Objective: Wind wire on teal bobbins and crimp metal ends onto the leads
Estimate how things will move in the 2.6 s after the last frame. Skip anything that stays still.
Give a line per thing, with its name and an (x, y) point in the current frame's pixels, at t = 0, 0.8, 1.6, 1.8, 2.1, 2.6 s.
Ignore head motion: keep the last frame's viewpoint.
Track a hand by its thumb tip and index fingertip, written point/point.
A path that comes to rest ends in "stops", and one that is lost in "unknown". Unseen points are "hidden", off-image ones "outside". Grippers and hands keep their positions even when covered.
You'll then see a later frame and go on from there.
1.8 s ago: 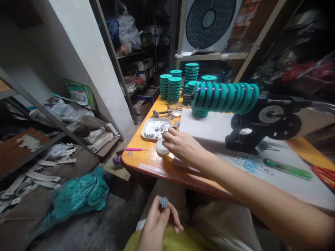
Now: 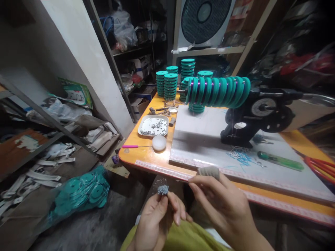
bundle of blue-tipped wire leads: (163, 190) (171, 194) (161, 190) (167, 191) (167, 192) (166, 194)
bundle of grey sleeves: (208, 173) (194, 178) (204, 184) (201, 184) (199, 187) (197, 175)
left hand: (167, 194)/(177, 210) (176, 202)/(173, 194) (168, 194)/(168, 202) (174, 195)/(173, 199) (173, 194)/(171, 203) (174, 196)/(176, 198)
right hand: (193, 185)/(188, 183) (181, 195)/(181, 200) (190, 197)/(185, 193) (189, 198)/(182, 195) (185, 200)/(179, 201) (184, 189)/(185, 196)

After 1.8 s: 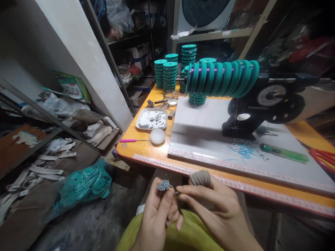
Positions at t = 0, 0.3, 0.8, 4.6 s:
bundle of blue-tipped wire leads: (164, 185) (164, 187) (163, 188) (156, 143)
bundle of grey sleeves: (200, 178) (197, 181) (196, 169) (198, 155)
left hand: (171, 190)/(170, 193) (171, 188)/(169, 198) (171, 190)/(174, 192) (173, 144)/(167, 148)
right hand: (186, 192)/(179, 189) (182, 195)/(176, 196) (182, 184)/(182, 191) (188, 167)/(185, 171)

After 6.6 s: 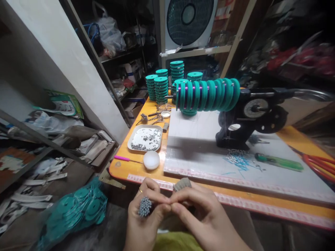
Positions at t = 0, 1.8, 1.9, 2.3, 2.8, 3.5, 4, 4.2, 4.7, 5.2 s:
bundle of blue-tipped wire leads: (145, 206) hidden (144, 200) (162, 200) (159, 199) (154, 197) (155, 198) (156, 198) (158, 200) (159, 206)
bundle of grey sleeves: (182, 185) (170, 206) (180, 190) (182, 183) (184, 185) (191, 189) (192, 191) (192, 192) (187, 193) (188, 186)
right hand: (172, 204)/(167, 207) (163, 232)/(160, 235) (169, 210)/(167, 216) (169, 202)/(166, 205) (170, 202)/(166, 200) (178, 204)/(173, 202) (180, 207)/(174, 203) (179, 207)/(173, 204) (176, 212)/(171, 214) (174, 206)/(170, 208)

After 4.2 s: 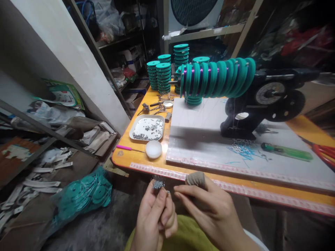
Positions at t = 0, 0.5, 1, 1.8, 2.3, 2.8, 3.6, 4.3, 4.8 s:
bundle of blue-tipped wire leads: (158, 185) (160, 187) (162, 192) (154, 191) (162, 192) (163, 193) (157, 191) (158, 191) (149, 192)
bundle of grey sleeves: (195, 179) (190, 180) (192, 173) (195, 181) (193, 181) (195, 173) (196, 178) (195, 181) (192, 185)
left hand: (163, 189)/(166, 198) (165, 189)/(164, 193) (173, 194)/(171, 199) (165, 191)/(160, 198) (170, 193)/(168, 199) (170, 193)/(171, 200) (165, 192)/(164, 204) (166, 192)/(165, 202) (160, 192)/(159, 205)
right hand: (181, 193)/(176, 190) (178, 198)/(174, 199) (177, 192)/(172, 194) (181, 195)/(174, 195) (178, 198)/(172, 197) (183, 190)/(181, 195) (181, 194)/(177, 194) (181, 197)/(175, 196) (183, 202)/(180, 209)

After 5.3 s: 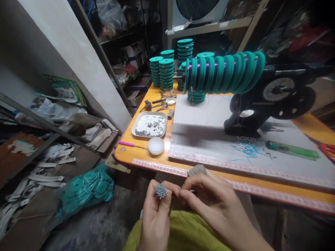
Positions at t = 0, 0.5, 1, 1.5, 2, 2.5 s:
bundle of blue-tipped wire leads: (161, 191) (168, 197) (160, 186) (162, 186) (162, 198) (164, 199)
bundle of grey sleeves: (197, 172) (190, 174) (195, 176) (196, 177) (192, 180) (195, 177)
left hand: (169, 189)/(171, 195) (176, 196)/(178, 200) (167, 189)/(165, 195) (169, 188)/(170, 197) (165, 194)/(164, 203) (166, 195)/(167, 206)
right hand: (184, 188)/(183, 194) (176, 196)/(171, 200) (182, 190)/(176, 189) (183, 191)/(178, 191) (183, 200)/(179, 208) (183, 196)/(179, 204)

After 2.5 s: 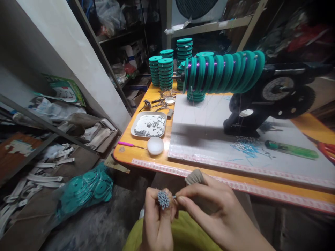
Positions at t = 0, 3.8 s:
bundle of blue-tipped wire leads: (163, 199) (141, 98)
left hand: (166, 195)/(166, 206) (149, 100)/(151, 107)

